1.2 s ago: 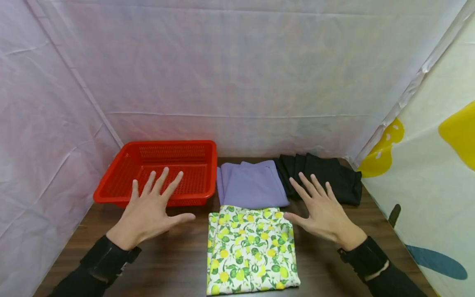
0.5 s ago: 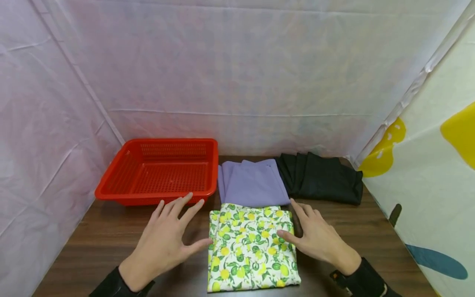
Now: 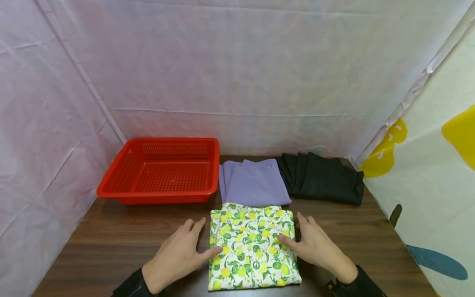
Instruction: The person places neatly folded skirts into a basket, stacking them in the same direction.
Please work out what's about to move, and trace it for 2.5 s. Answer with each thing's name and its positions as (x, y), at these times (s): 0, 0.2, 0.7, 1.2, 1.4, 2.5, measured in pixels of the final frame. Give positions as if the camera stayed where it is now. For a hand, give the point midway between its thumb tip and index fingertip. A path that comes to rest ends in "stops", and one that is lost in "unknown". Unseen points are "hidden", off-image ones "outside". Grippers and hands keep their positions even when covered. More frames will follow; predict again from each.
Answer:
lemon-print folded skirt: (253, 247) (253, 247) (249, 245) (249, 244) (248, 244) (252, 219)
left hand: (212, 232) (215, 233) (223, 233) (226, 228) (226, 227) (227, 202)
right hand: (286, 223) (283, 225) (273, 228) (268, 224) (268, 223) (278, 199)

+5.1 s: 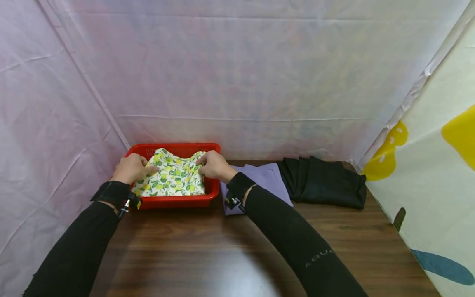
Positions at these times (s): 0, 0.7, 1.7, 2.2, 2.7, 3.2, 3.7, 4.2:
lavender folded skirt: (262, 181) (262, 181) (262, 181) (262, 181) (251, 186) (252, 193) (255, 209) (257, 222)
left hand: (150, 171) (164, 170) (218, 179) (243, 194) (248, 204) (246, 212) (246, 227) (246, 239)
right hand: (197, 170) (203, 162) (241, 171) (256, 182) (261, 193) (263, 200) (267, 209) (268, 219)

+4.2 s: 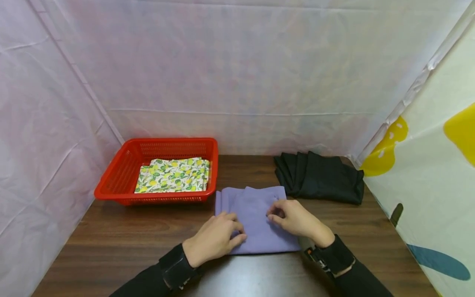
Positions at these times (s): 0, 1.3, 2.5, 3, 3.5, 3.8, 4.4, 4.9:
lavender folded skirt: (255, 220) (256, 221) (257, 221) (259, 220) (261, 217) (263, 210) (260, 191) (242, 176)
left hand: (244, 236) (226, 214) (234, 212) (235, 213) (238, 209) (240, 201) (236, 179) (218, 166)
right hand: (266, 216) (283, 209) (274, 207) (276, 205) (277, 202) (280, 196) (280, 178) (263, 162)

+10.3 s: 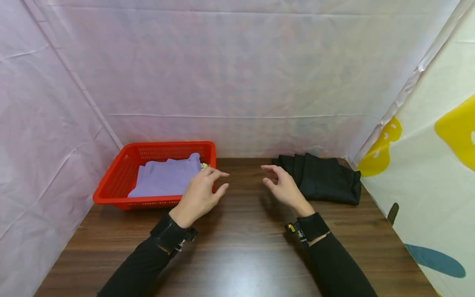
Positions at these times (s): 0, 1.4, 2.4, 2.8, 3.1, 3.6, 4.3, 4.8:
black pleated folded skirt: (319, 178) (315, 178) (291, 186) (284, 191) (277, 195) (266, 203) (263, 207) (263, 207)
left hand: (226, 181) (267, 194) (266, 203) (257, 209) (250, 214) (239, 224) (235, 226) (228, 212)
right hand: (261, 173) (291, 183) (273, 189) (265, 194) (260, 200) (252, 209) (248, 208) (266, 194)

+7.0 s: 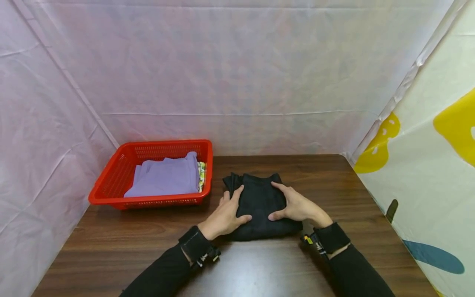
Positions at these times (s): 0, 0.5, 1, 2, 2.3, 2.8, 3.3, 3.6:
black pleated folded skirt: (259, 207) (258, 208) (259, 205) (256, 187) (247, 176) (226, 165) (201, 155) (186, 154)
left hand: (245, 200) (242, 199) (242, 196) (237, 178) (228, 169) (207, 156) (182, 148) (170, 146)
right hand: (267, 198) (267, 199) (268, 194) (267, 178) (260, 168) (240, 154) (215, 145) (202, 144)

